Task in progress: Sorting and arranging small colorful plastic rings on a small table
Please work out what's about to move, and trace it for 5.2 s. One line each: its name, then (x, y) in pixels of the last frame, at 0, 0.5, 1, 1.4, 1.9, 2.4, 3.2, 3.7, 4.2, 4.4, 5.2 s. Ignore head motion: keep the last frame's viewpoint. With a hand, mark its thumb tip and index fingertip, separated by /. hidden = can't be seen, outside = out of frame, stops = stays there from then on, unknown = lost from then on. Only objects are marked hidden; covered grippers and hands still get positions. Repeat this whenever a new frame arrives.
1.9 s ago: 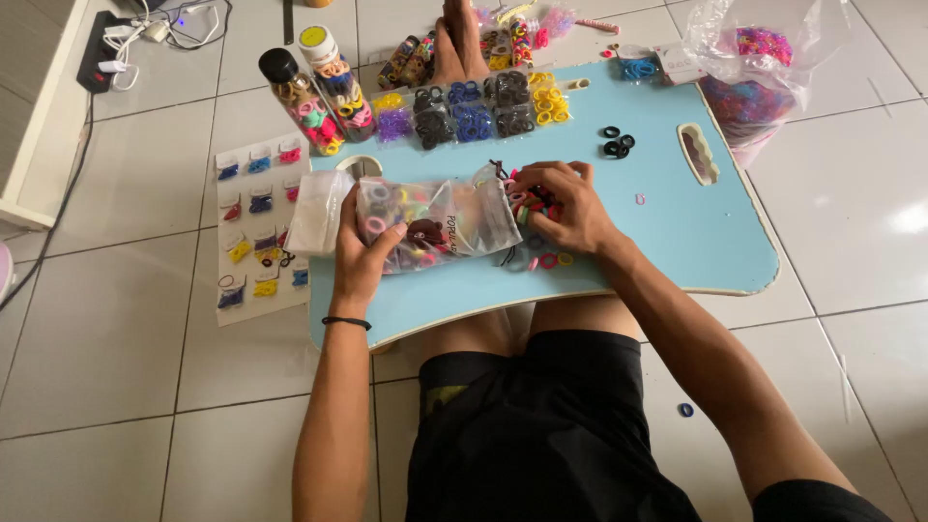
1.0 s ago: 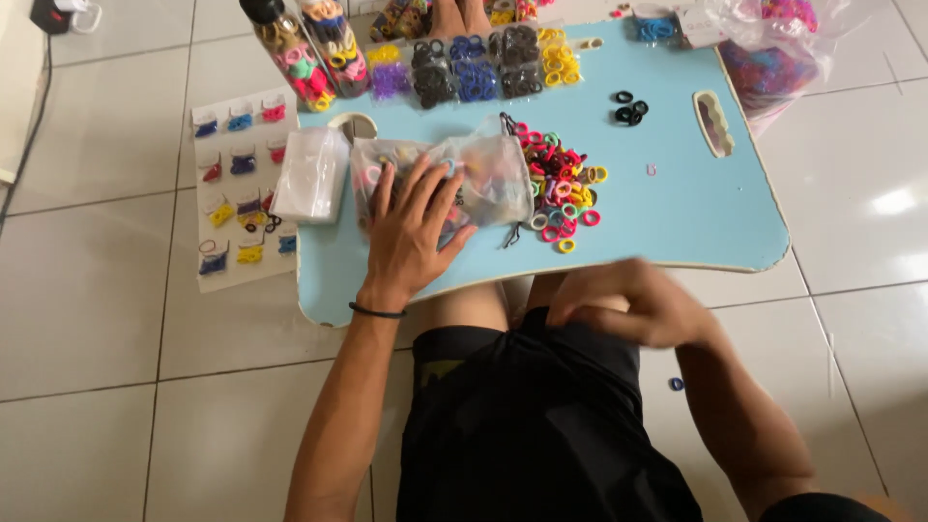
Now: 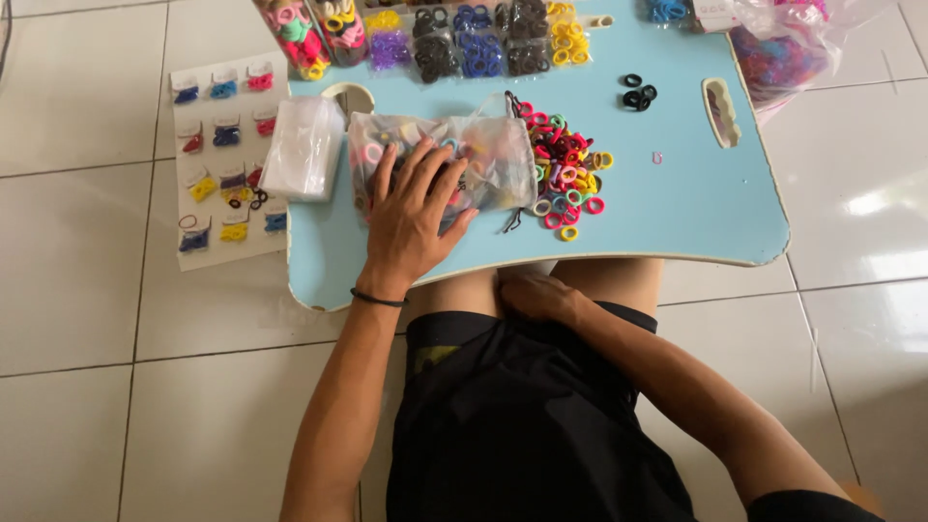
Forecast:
translucent drawstring pouch: (442, 167) (442, 167) (451, 159) (449, 156) (440, 147) (430, 139) (436, 127) (441, 128) (448, 154) stops
pile of colorful rings: (563, 170) (563, 170) (550, 165) (553, 162) (564, 162) (590, 171) stops
left hand: (478, 208)/(464, 161) (487, 212)/(465, 153) (475, 216)/(464, 111) (455, 189)/(449, 117) (443, 176)/(433, 105) (434, 173)/(415, 104) (426, 153)/(399, 80) (435, 146)/(411, 79) (457, 168)/(443, 100) (451, 168)/(438, 107) (452, 173)/(438, 118)
right hand: (495, 302)/(497, 297) (574, 217)/(561, 204) (531, 200)/(520, 126) (519, 183)/(518, 134) (525, 177)/(530, 137) (504, 287)/(507, 281) (515, 311)/(520, 307) (546, 167)/(547, 133) (498, 163)/(506, 158) (518, 142)/(513, 130) (488, 177)/(498, 170)

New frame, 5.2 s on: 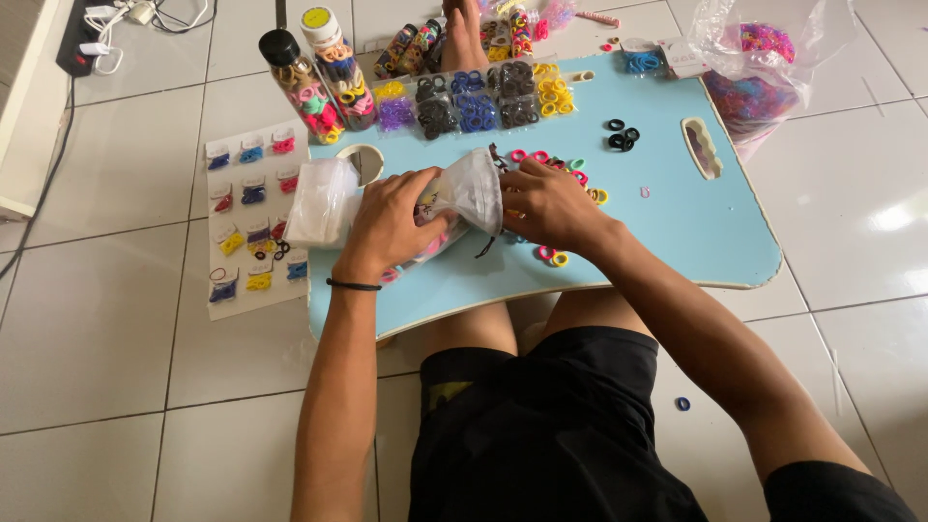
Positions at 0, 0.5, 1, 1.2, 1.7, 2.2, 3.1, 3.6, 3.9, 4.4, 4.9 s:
translucent drawstring pouch: (448, 204) (444, 203) (439, 203) (434, 200) (433, 189) (421, 202) (350, 238) (351, 240) (386, 231) (558, 189) (590, 188)
pile of colorful rings: (551, 210) (551, 210) (551, 210) (551, 210) (551, 210) (551, 210) (551, 210) (544, 220) (544, 215) (538, 232) (530, 259)
black ring: hidden hidden hidden hidden hidden hidden (460, 163) (497, 182) (497, 183) hidden hidden
left hand: (455, 217)/(440, 170) (451, 215)/(436, 169) (442, 214)/(432, 167) (434, 208)/(423, 164) (448, 218)/(407, 132) (442, 232)/(344, 139) (348, 240)/(300, 222) (340, 243)/(296, 227) (379, 234)/(346, 210) (543, 205)/(480, 93) (573, 204)/(551, 197)
right hand: (488, 219)/(498, 211) (491, 215)/(492, 205) (510, 195)/(507, 189) (509, 205)/(506, 190) (480, 151)/(467, 143) (452, 168)/(440, 164) (477, 221)/(481, 146) (513, 186)/(520, 169) (517, 225)/(520, 165) (522, 288)/(521, 206) (577, 238)/(597, 166)

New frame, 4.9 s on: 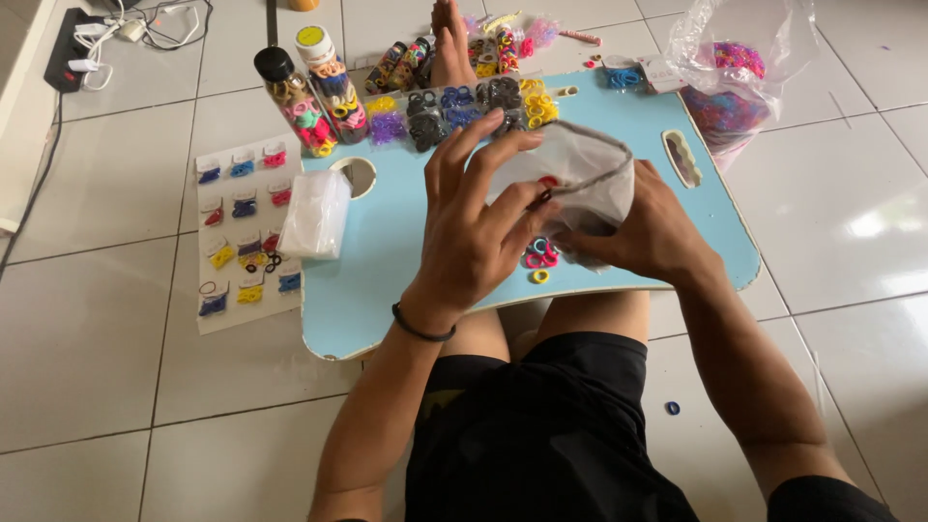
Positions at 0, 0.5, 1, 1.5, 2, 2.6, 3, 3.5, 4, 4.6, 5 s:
translucent drawstring pouch: (573, 188) (613, 194) (558, 181) (565, 186) (606, 192) (770, 185) (888, 185) (724, 181) (736, 162) stops
pile of colorful rings: (541, 252) (541, 252) (541, 252) (541, 252) (541, 252) (535, 216) stops
left hand: (556, 201)/(536, 196) (688, 93)/(670, 87) (475, 219)/(466, 204) (454, 224)/(460, 204) (456, 211)/(455, 186) (493, 198)/(478, 159) (440, 233)/(430, 195) (450, 244)/(438, 210) (454, 245)/(437, 202) (576, 446)/(648, 421) (539, 471)/(618, 431)
right hand: (562, 239)/(580, 169) (615, 268)/(583, 201) (605, 217)/(582, 148) (613, 211)/(584, 155) (653, 229)/(630, 173) (725, 252)/(736, 202) (822, 232)/(857, 201) (756, 239)/(754, 239) (844, 181)/(832, 170) (576, 409)/(487, 279) (615, 399)/(479, 293)

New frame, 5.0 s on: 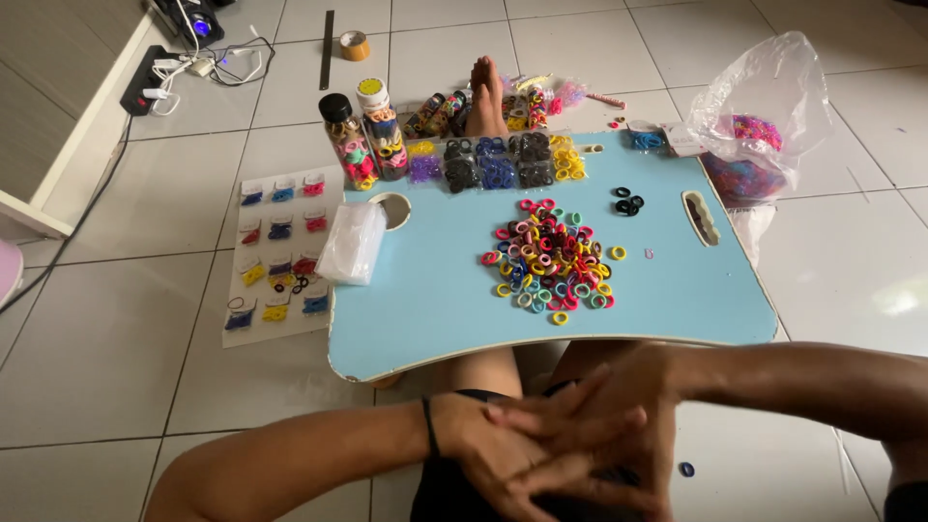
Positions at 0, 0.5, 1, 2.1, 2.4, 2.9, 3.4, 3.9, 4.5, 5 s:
pair of mint green rings: (574, 219) (574, 219) (574, 219) (574, 219) (574, 219) (574, 219) (574, 219) (574, 219) (547, 216) (522, 213)
left hand: (545, 521)/(627, 486) (614, 115)/(589, 19) (601, 137)/(583, 33) (594, 140)/(546, 164) (618, 174)/(577, 205) (583, 195)/(601, 184) (444, 173)/(466, 194) (527, 206)/(530, 201) (576, 231)/(564, 224) (517, 210)/(515, 200)
right hand: (626, 452)/(499, 335) (499, 80)/(506, 68) (536, 110)/(555, 56) (535, 142)/(545, 49) (515, 189)/(471, 132) (575, 185)/(551, 146) (668, 159)/(642, 148) (638, 155)/(623, 176) stops

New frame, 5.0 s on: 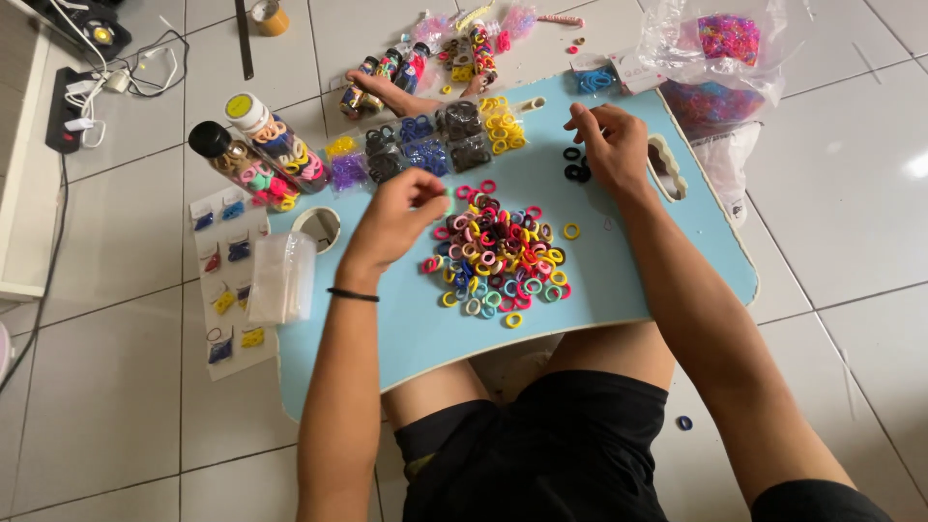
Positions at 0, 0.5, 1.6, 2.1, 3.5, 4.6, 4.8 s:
pair of mint green rings: (448, 204) (380, 230) (372, 237) (368, 236) stops
pale green ring: hidden hidden hidden hidden (441, 270) (378, 227) (397, 228)
left hand: (444, 200)/(442, 187) (377, 234)/(380, 223) (372, 239)/(371, 224) (364, 235)/(379, 218) (440, 273)/(437, 268) (372, 222)/(373, 224) (392, 220)/(391, 224)

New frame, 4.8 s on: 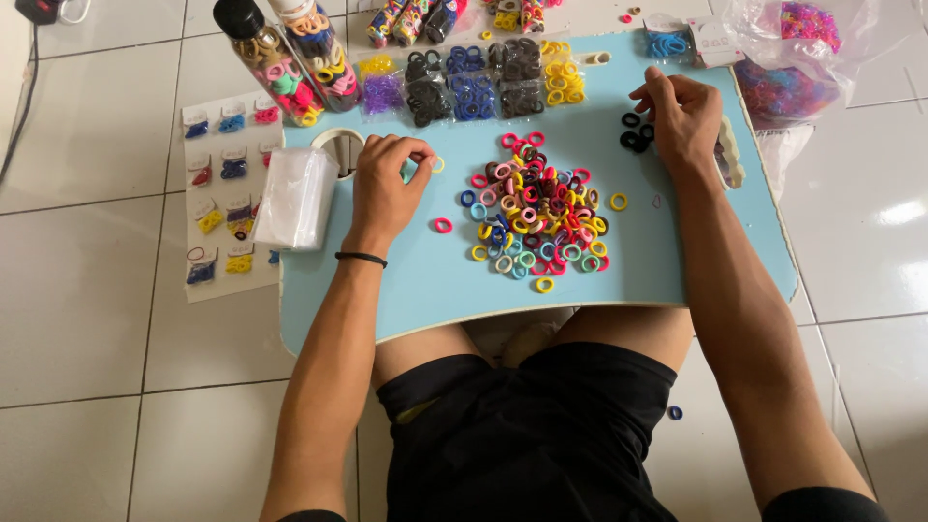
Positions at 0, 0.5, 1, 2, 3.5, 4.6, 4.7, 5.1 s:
pale green ring: (436, 164) (458, 214) (458, 214) hidden hidden hidden hidden hidden
light mint ring: hidden hidden hidden hidden hidden (527, 166) (533, 213) hidden
left hand: (430, 156)/(429, 159) (463, 190)/(453, 203) (471, 185)/(467, 189) (492, 209)/(505, 207) (483, 195)/(490, 188) (526, 164)/(525, 161) (531, 203)/(532, 209) (521, 250)/(512, 258)

